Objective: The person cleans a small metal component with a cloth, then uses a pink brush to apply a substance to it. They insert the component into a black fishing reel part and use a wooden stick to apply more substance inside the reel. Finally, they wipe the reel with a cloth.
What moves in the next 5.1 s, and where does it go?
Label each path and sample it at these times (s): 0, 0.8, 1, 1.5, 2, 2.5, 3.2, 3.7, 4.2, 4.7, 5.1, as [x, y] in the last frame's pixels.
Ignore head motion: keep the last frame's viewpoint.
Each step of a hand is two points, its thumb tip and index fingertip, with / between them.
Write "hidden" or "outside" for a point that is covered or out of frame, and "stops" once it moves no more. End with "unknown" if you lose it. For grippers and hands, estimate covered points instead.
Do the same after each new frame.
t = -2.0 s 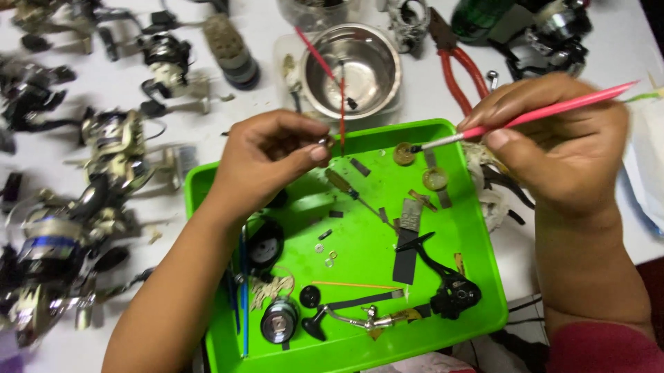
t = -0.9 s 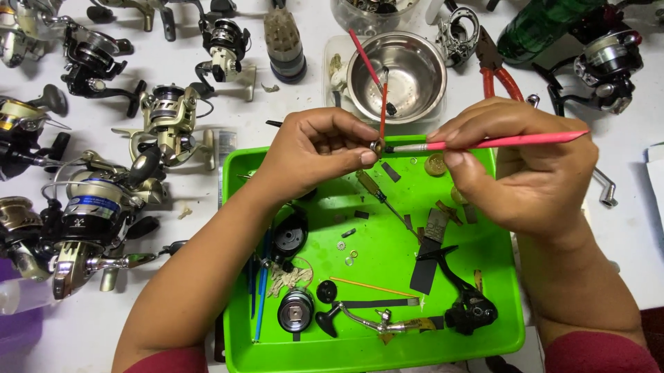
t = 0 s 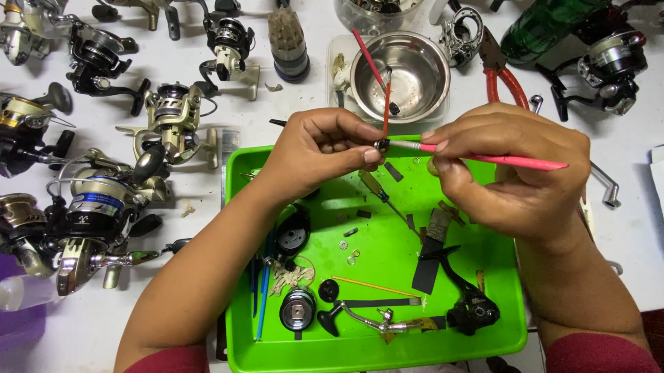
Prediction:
pink brush with silver ferrule: [475, 156] [491, 152] [495, 152] [553, 197] [474, 233] [465, 257] stops
small metal line roller: [381, 145] [379, 145] [379, 144] [372, 137] [368, 134] [376, 144] [390, 171] [390, 178] [384, 198] [383, 197] [384, 189]
left hand: [375, 159]/[376, 138] [374, 153]/[377, 136] [376, 153]/[380, 136] [369, 147]/[367, 130] [365, 144]/[361, 128] [374, 155]/[372, 137] [389, 179]/[394, 127] [365, 127]/[377, 104] [246, 205]/[284, 180] [264, 265]/[266, 241] [269, 260]/[272, 247]
right hand: [439, 156]/[442, 152] [447, 149]/[455, 142] [450, 157]/[452, 145] [520, 195]/[514, 192] [470, 244]/[462, 228] [464, 229]/[457, 218] [391, 173]/[396, 166] [386, 176]/[398, 169] [386, 198]/[390, 188] [385, 198]/[387, 189] [387, 197]/[386, 182]

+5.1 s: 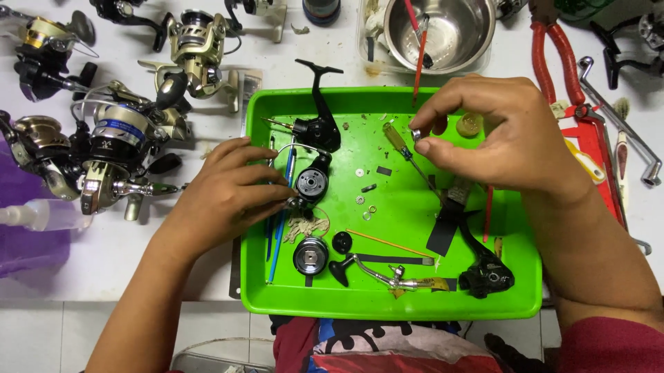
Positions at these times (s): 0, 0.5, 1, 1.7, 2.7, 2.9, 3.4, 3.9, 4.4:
small metal line roller: [416, 134] [421, 130] [430, 133] [411, 126] [391, 133] [390, 133] stops
black reel rotor with bail wire: [310, 181] [311, 183] [362, 160] [374, 154] [372, 156] stops
left hand: [287, 206]/[291, 193] [299, 192]/[302, 179] [353, 155]/[357, 146] [372, 146]/[376, 134] [375, 143]/[378, 133] [375, 143]/[378, 134] [374, 143]/[376, 134] [374, 142]/[376, 132] [374, 142]/[378, 127]
right hand: [418, 142]/[419, 126] [421, 139]/[424, 123] [428, 141]/[431, 125] [413, 129]/[409, 118] [395, 137]/[393, 122] stops

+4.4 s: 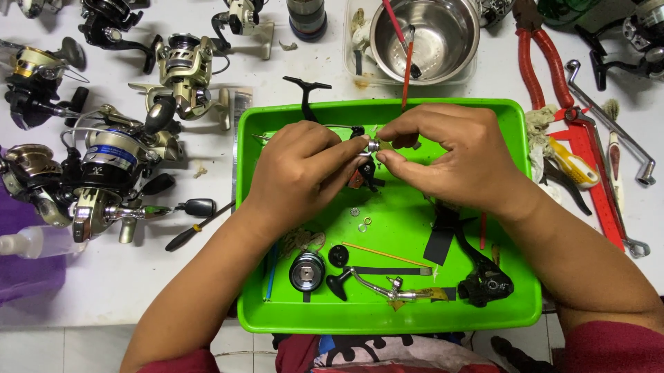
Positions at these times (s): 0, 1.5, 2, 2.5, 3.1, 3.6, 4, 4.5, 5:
small metal line roller: [372, 146] [374, 148] [372, 148] [373, 148] [371, 146] [342, 127] [320, 89] [348, 95] [339, 108]
black reel rotor with bail wire: [361, 172] [362, 179] [361, 178] [362, 179] [361, 179] [353, 174] [338, 158] [358, 167] [343, 172]
left hand: [362, 156]/[365, 141] [363, 157]/[369, 142] [363, 158]/[367, 142] [363, 157]/[367, 143] [362, 158]/[367, 142] [334, 136]/[347, 135] [314, 106]/[321, 98] [340, 113]/[350, 111] [331, 121]/[343, 122]
right hand: [379, 148]/[382, 137] [378, 147]/[385, 140] [377, 148]/[382, 139] [379, 145]/[384, 138] [375, 147]/[384, 138] [405, 124]/[408, 105] [504, 80]/[507, 44] [635, 107]/[632, 101] [616, 140]/[601, 131]

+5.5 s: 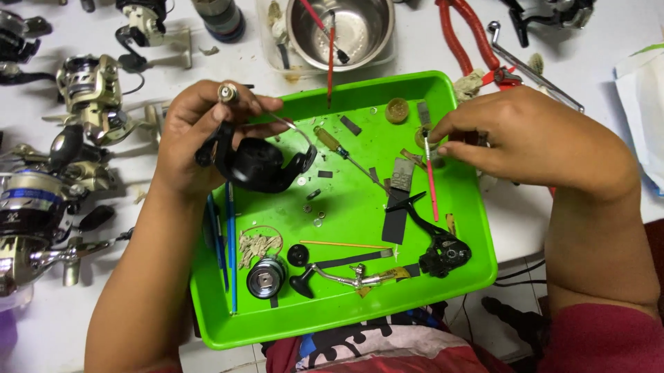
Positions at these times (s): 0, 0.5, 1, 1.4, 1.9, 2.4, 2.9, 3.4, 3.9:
small metal line roller: [226, 92] [209, 77] [207, 75] [208, 76] [213, 80] [219, 82] [230, 83] [254, 106] [292, 152]
black reel rotor with bail wire: [256, 163] [246, 149] [244, 149] [244, 149] [247, 152] [252, 154] [261, 154] [268, 170] [283, 208]
thin wooden stick: [345, 245] [345, 245] [345, 245] [345, 245] [345, 245] [345, 245] [328, 253] [416, 84] [352, 63]
left hand: [225, 114]/[232, 104] [209, 100]/[219, 88] [205, 99]/[217, 88] [207, 100]/[219, 90] [209, 102]/[222, 90] [218, 104]/[224, 92] [225, 106]/[230, 94] [245, 122]/[256, 115] [280, 159]/[301, 160]
right hand: [445, 149]/[435, 142] [377, 200]/[373, 191] [365, 169]/[345, 163] [378, 189]/[406, 182] [363, 180]/[384, 173] [352, 242]/[380, 235] [361, 245]/[374, 245] [380, 164]/[375, 155] [338, 90]/[343, 71]

